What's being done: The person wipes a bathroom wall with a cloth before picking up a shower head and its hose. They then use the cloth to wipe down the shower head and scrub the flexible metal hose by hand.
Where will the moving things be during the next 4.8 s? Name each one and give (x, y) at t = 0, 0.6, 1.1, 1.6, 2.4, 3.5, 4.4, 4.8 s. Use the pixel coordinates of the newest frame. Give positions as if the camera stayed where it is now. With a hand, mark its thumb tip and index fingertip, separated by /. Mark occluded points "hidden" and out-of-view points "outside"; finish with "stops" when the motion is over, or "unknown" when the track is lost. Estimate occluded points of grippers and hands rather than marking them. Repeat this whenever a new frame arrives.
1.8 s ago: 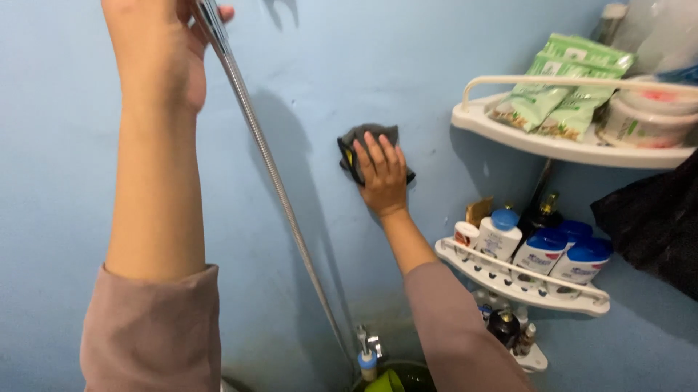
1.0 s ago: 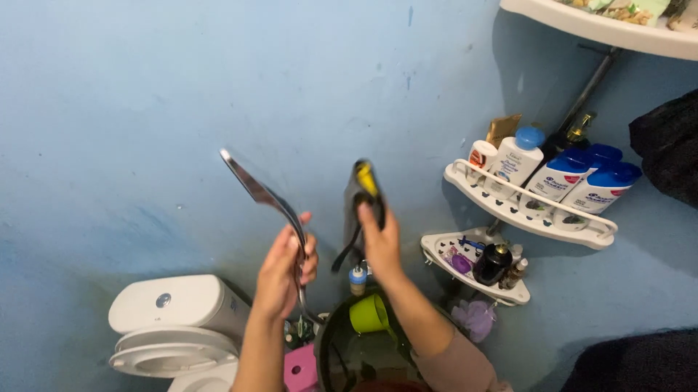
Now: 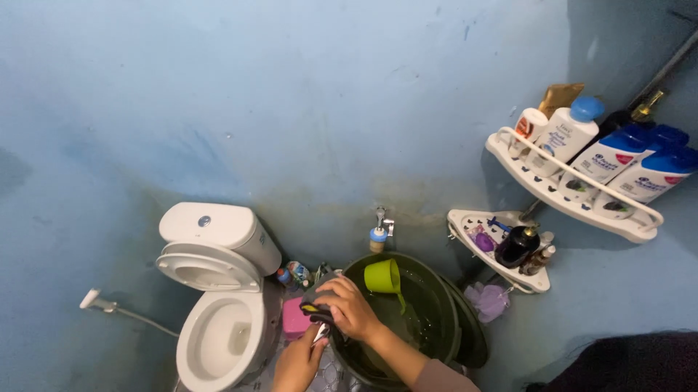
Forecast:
gray cleaning cloth: (320, 305) (300, 338) (273, 374) (284, 364) (283, 345) (288, 349) (286, 357) (311, 347)
chrome shower head with hose: (324, 321) (303, 357) (279, 391) (303, 359) (285, 370) (285, 354) (282, 359) (287, 366)
left hand: (325, 341)/(319, 324) (292, 385)/(292, 371) outside (286, 388)/(283, 380) outside/(276, 384) (266, 383)/(275, 370) (263, 389)/(268, 376) outside/(269, 383)
right hand: (326, 313)/(318, 304) (299, 345)/(298, 333) (270, 390)/(271, 376) (275, 379)/(278, 365) (275, 368)/(275, 353) (276, 358)/(282, 344) (278, 367)/(284, 352) (301, 351)/(309, 338)

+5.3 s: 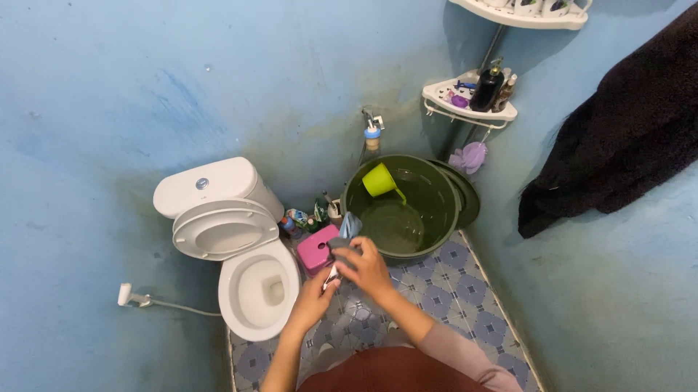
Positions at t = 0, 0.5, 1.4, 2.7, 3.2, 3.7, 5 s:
gray cleaning cloth: (342, 247) (341, 252) (336, 256) (338, 251) (352, 240) (359, 235) (368, 247)
chrome shower head with hose: (342, 246) (340, 253) (337, 254) (343, 253) (342, 259) (347, 259) (360, 229)
left hand: (337, 283)/(333, 274) (335, 287)/(332, 279) (335, 285)/(333, 276) (338, 286)/(337, 278) (340, 287)/(338, 281) (343, 288)/(340, 280) (356, 263)/(349, 252)
right hand: (338, 264)/(339, 249) (337, 268)/(337, 254) (334, 275)/(333, 259) (337, 267)/(336, 254) (346, 248)/(347, 236) (353, 239)/(354, 229) (365, 243)/(363, 240)

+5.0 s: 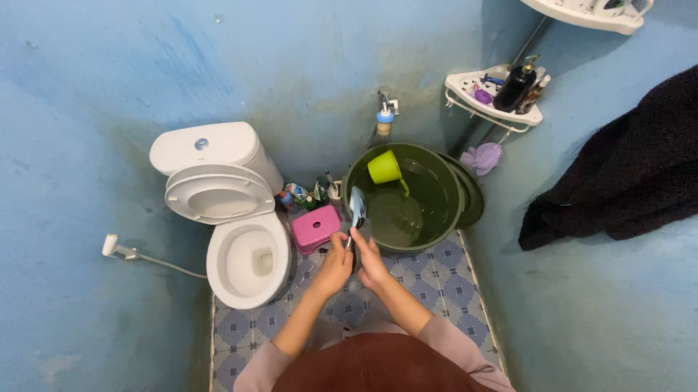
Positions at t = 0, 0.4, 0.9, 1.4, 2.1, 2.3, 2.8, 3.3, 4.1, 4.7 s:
gray cleaning cloth: (361, 234) (370, 224) (366, 238) (360, 243) (366, 238) (371, 236) (364, 239) (359, 241) (367, 237) (369, 240)
chrome shower head with hose: (356, 215) (363, 213) (362, 221) (359, 224) (363, 233) (363, 240) (360, 236) (356, 237) (358, 240) (359, 243)
left hand: (346, 248)/(341, 236) (355, 255)/(346, 252) (350, 259)/(347, 262) (350, 264)/(345, 266) (353, 269)/(346, 269) (355, 272)/(346, 277) (353, 272)/(345, 275) (350, 275)/(342, 279) (350, 279)/(341, 282) (350, 283)/(342, 287)
right hand: (359, 230)/(357, 226) (364, 216)/(357, 218) (354, 229)/(352, 229) (350, 234)/(349, 236) (356, 232)/(359, 227) (368, 222)/(366, 223) (354, 233)/(374, 222) (348, 240)/(375, 227) (357, 223)/(357, 224) (364, 224)/(359, 226)

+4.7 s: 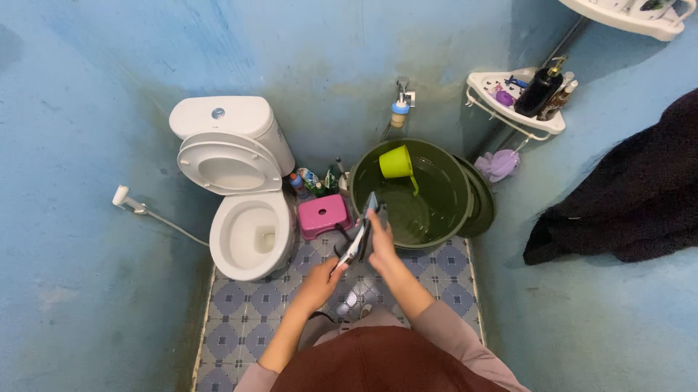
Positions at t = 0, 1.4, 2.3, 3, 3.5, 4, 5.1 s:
gray cleaning cloth: (372, 229) (369, 224) (350, 207) (351, 212) (358, 206) (366, 214) (372, 222)
chrome shower head with hose: (361, 229) (357, 222) (338, 209) (332, 234) (339, 234) (346, 230) (354, 220)
left hand: (346, 266)/(338, 268) (337, 261)/(330, 266) (328, 247)/(322, 251) (323, 259)/(317, 256) (325, 258)/(317, 255) (325, 261)/(317, 259) (341, 255)/(327, 262)
right hand: (369, 212)/(365, 214) (364, 205)/(372, 203) (341, 211)/(352, 190) (307, 232)/(312, 220) (317, 222)/(334, 219) (365, 190)/(359, 203) (388, 205)/(369, 202)

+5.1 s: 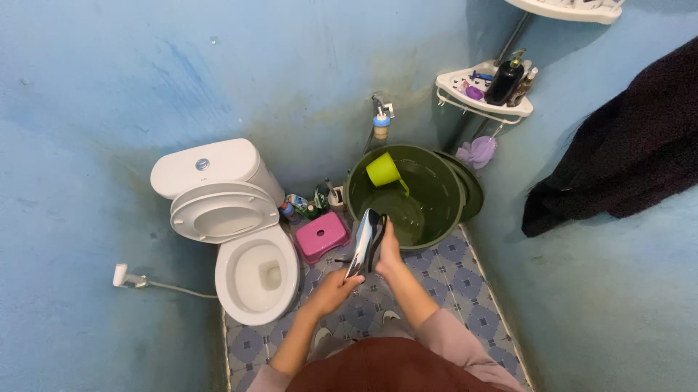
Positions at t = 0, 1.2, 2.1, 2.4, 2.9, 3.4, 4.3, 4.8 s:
gray cleaning cloth: (378, 236) (351, 236) (365, 208) (359, 232) (364, 213) (362, 220) (345, 264) (356, 258)
chrome shower head with hose: (365, 241) (354, 239) (362, 238) (358, 241) (360, 237) (358, 237) (333, 268) (337, 274)
left hand: (362, 279)/(350, 289) (355, 279)/(348, 278) (363, 277)/(352, 280) (359, 277)/(350, 278) (365, 278)/(354, 279) (362, 278)/(353, 272) (330, 281)/(325, 243) (327, 292)/(316, 254)
right hand: (390, 216)/(370, 217) (352, 236)/(362, 215) (362, 216)/(370, 199) (354, 238)/(368, 218) (359, 219)/(371, 201) (348, 224)/(373, 199) (344, 277)/(331, 256) (366, 269)/(353, 248)

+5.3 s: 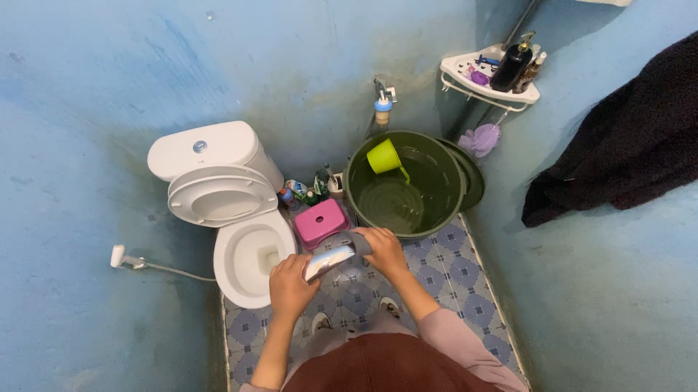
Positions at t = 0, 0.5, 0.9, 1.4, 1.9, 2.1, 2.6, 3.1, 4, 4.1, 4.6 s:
gray cleaning cloth: (353, 242) (353, 242) (376, 234) (340, 250) (338, 251) (348, 246) (345, 242) (336, 250) (354, 241) stops
left hand: (318, 279)/(311, 258) (317, 279)/(310, 259) (310, 280)/(302, 260) (340, 266)/(333, 261) (335, 260)/(332, 259) (335, 259)/(334, 259) (332, 257)/(334, 256) (323, 260)/(325, 265) stops
right hand: (356, 255)/(350, 233) (357, 254)/(348, 232) (378, 248)/(373, 222) (346, 254)/(337, 236) (346, 258)/(337, 237) (355, 253)/(346, 233) (350, 255)/(342, 231) (343, 259)/(334, 236) (353, 254)/(349, 231) stops

